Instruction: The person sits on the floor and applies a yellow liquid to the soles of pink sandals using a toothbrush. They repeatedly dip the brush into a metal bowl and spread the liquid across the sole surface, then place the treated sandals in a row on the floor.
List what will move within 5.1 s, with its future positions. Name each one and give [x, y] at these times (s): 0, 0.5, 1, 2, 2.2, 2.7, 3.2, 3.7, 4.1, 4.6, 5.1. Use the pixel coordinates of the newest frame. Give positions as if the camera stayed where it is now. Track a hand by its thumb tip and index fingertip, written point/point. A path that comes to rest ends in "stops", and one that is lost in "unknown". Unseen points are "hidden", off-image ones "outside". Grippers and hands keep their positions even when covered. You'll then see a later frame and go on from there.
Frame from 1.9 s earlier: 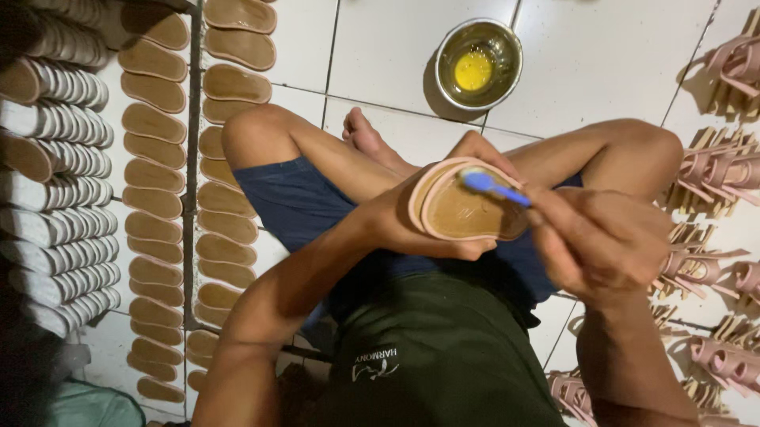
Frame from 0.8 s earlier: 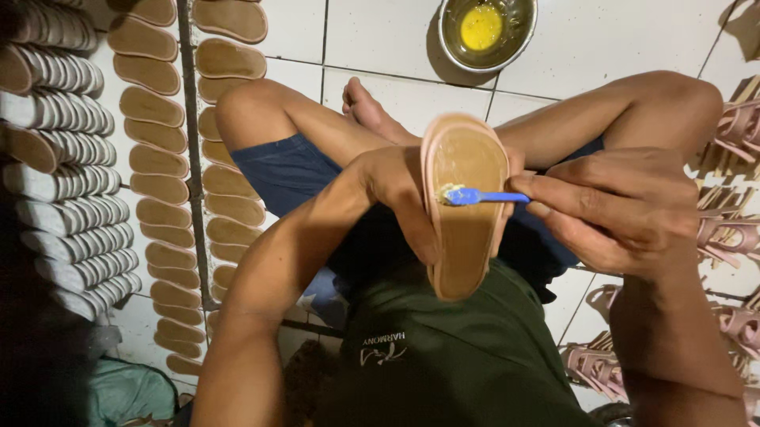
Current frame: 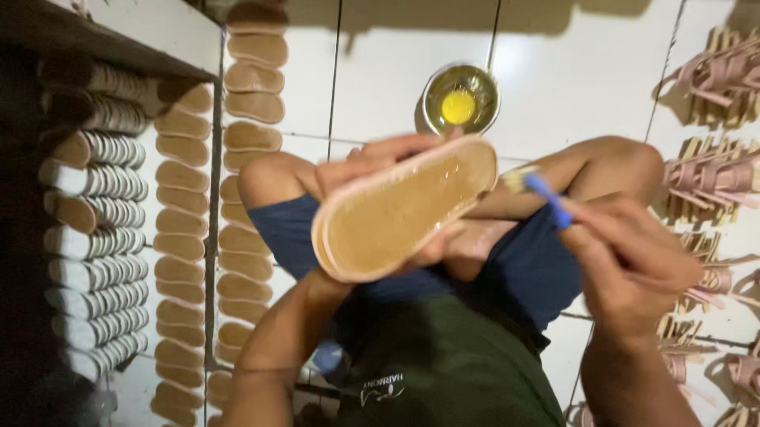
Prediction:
blue toothbrush: [546, 196] [453, 253] [355, 135] [107, 160] [125, 160] [347, 101] [420, 75] [420, 109] [477, 106] [534, 98] [481, 176]
tan sandal sole with pink edge: [407, 208] [418, 203] [290, 185] [72, 182] stops
tan sandal sole with pink edge: [399, 212] [407, 211] [283, 216] [175, 282] [164, 253] [331, 147] [403, 120] [396, 151] [349, 163] [315, 146] [431, 195]
left hand: [452, 242]/[425, 148] [466, 231]/[401, 159] [297, 215]/[288, 182] [170, 288]/[182, 267] [155, 274]/[178, 243] [293, 160]/[308, 147] [661, 253]/[702, 208] [396, 166]/[400, 150] [318, 174]/[366, 166] [304, 176]/[320, 140] [393, 238]/[415, 138]
right hand: [578, 226]/[581, 207] [486, 267]/[479, 244] [355, 175]/[353, 176] [105, 177]/[114, 173] [134, 175]/[135, 162] [347, 131]/[351, 130] [414, 103]/[415, 105] [416, 144]/[420, 113] [494, 119]/[491, 109] [546, 105]/[548, 106] [516, 181]/[515, 151]

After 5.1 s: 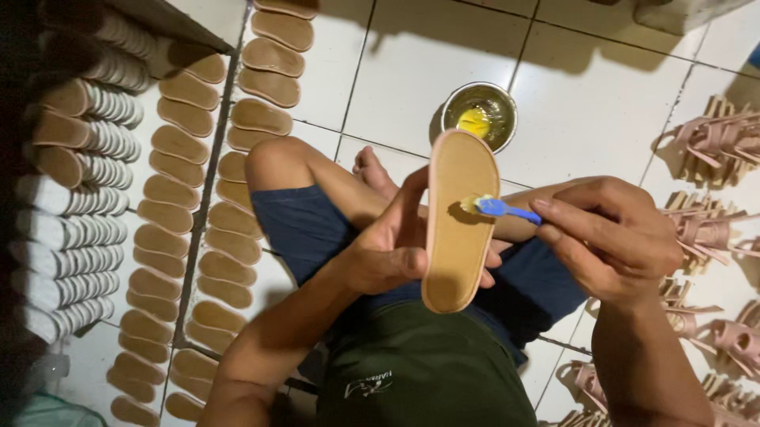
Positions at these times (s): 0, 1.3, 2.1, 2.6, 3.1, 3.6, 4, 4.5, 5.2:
blue toothbrush: [508, 210] [501, 201] [467, 231] [476, 254] [482, 229] [471, 253] [465, 260] [512, 278] [457, 236]
tan sandal sole with pink edge: [460, 221] [444, 221] [466, 225] [460, 237] [461, 251] [453, 257] [443, 259] [434, 202] [412, 207]
left hand: [419, 257]/[449, 161] [491, 212]/[431, 185] [490, 253]/[476, 183] [468, 288]/[498, 236] [453, 296]/[486, 259] [437, 304]/[473, 289] [441, 292]/[477, 272] [433, 257]/[465, 217] [447, 221]/[433, 171]
right hand: [540, 221]/[547, 194] [517, 233]/[526, 211] [500, 246]/[501, 230] [516, 259]/[510, 238] [519, 242]/[516, 226] [513, 255]/[509, 237] [512, 268]/[499, 244] [551, 276]/[547, 260] [491, 250]/[489, 233]

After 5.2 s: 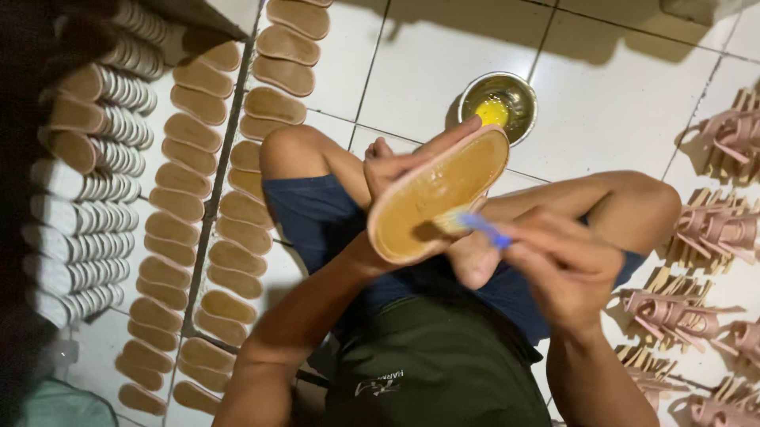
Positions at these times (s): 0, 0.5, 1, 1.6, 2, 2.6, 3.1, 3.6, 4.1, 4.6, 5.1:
blue toothbrush: [481, 228] [314, 138] [104, 169] [124, 184] [285, 128] [516, 135] [526, 133] [748, 176] [699, 148] [662, 131] [544, 116]
tan sandal sole with pink edge: [439, 195] [260, 189] [88, 191] [77, 183] stops
left hand: [474, 211]/[461, 157] [271, 220]/[266, 189] [331, 279]/[328, 272] [335, 272]/[328, 273] [302, 242]/[301, 251] [391, 117]/[388, 137] outside [651, 186]/[663, 172] [460, 95]/[458, 106] [468, 98]/[462, 112] [466, 118]/[458, 95]
right hand: [518, 243]/[516, 226] [321, 172]/[318, 175] [114, 190]/[125, 200] [127, 200]/[131, 189] [293, 155]/[287, 141] [509, 151]/[516, 139] [517, 143]/[516, 133] [717, 180]/[706, 172] [676, 153]/[673, 153] [646, 143]/[646, 142] [531, 111]/[533, 97]

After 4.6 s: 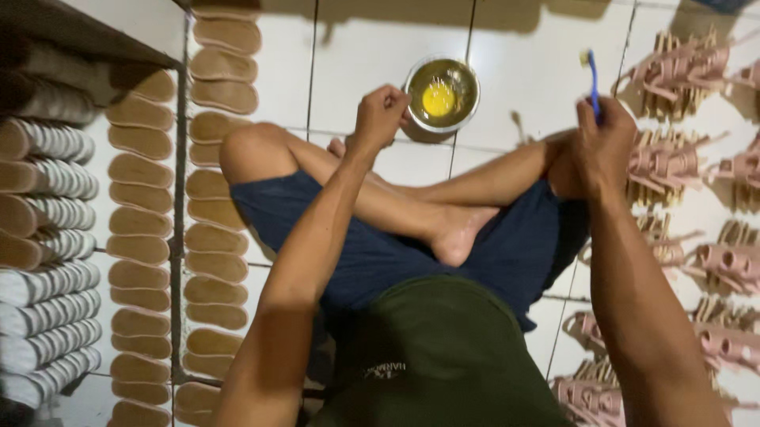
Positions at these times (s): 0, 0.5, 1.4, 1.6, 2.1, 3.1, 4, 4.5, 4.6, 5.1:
blue toothbrush: [593, 85] [485, 91] [615, 230] [558, 159] [471, 100] [397, 81] [386, 64] [448, 87] [469, 93] [450, 43]
metal bowl with dark crusted underside: hidden hidden outside outside [600, 384] [445, 82] [428, 70] [436, 72] stops
left hand: [412, 87]/[409, 101] [413, 106]/[401, 85] [612, 245]/[605, 253] [560, 167]/[558, 179] [478, 120]/[480, 127] [414, 96]/[418, 109] [403, 75]/[403, 77] [431, 99]/[432, 68] [425, 100]/[415, 63] [405, 93]/[401, 92]
right hand: [581, 99]/[581, 99] [471, 88]/[471, 75] [629, 320]/[649, 322] outside outside [425, 132]/[483, 56] [407, 106]/[456, 22] [431, 104]/[426, 98] [456, 86]/[448, 89] [437, 58]/[436, 31]

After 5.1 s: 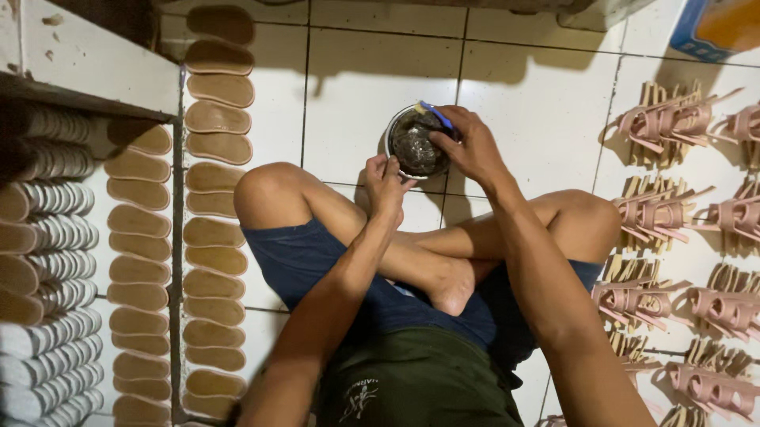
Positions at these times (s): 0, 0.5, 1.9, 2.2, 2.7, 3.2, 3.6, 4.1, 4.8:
blue toothbrush: [436, 115] [439, 115] outside outside outside outside outside outside outside
left hand: [394, 151]/[391, 148] [391, 150]/[390, 147] outside outside outside outside outside outside outside
right hand: [424, 130]/[423, 102] [423, 134]/[427, 105] [267, 420]/[248, 417] outside outside outside outside outside outside

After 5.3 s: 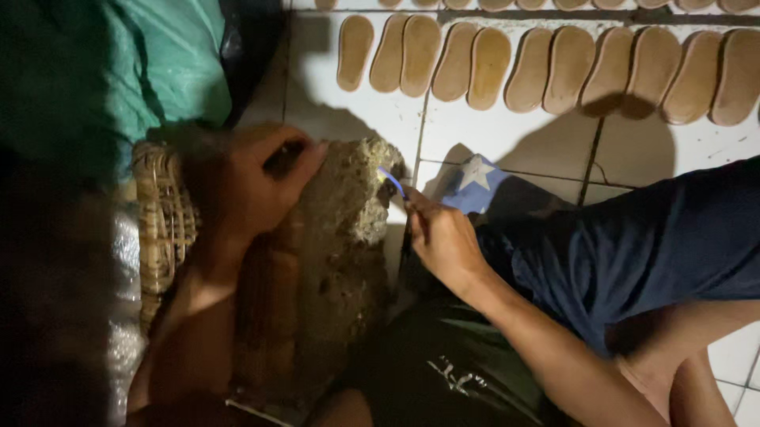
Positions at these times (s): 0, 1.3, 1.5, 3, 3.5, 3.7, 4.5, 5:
blue toothbrush: [394, 183] [408, 190] [376, 194] [420, 191] [404, 161] [376, 157] [371, 165] [394, 155]
left hand: [321, 150]/[305, 141] [320, 141]/[308, 136] [310, 144]/[298, 138] [300, 152]/[298, 142] [344, 119]/[336, 112] [345, 112]/[338, 105] [318, 145]/[313, 138] [317, 140]/[310, 130]
right hand: [420, 229]/[410, 219] [426, 219]/[415, 192] [408, 220]/[388, 190] [438, 226]/[434, 214] [409, 199]/[403, 183] [396, 200]/[396, 197] [396, 182]/[392, 181] [403, 190]/[401, 187]

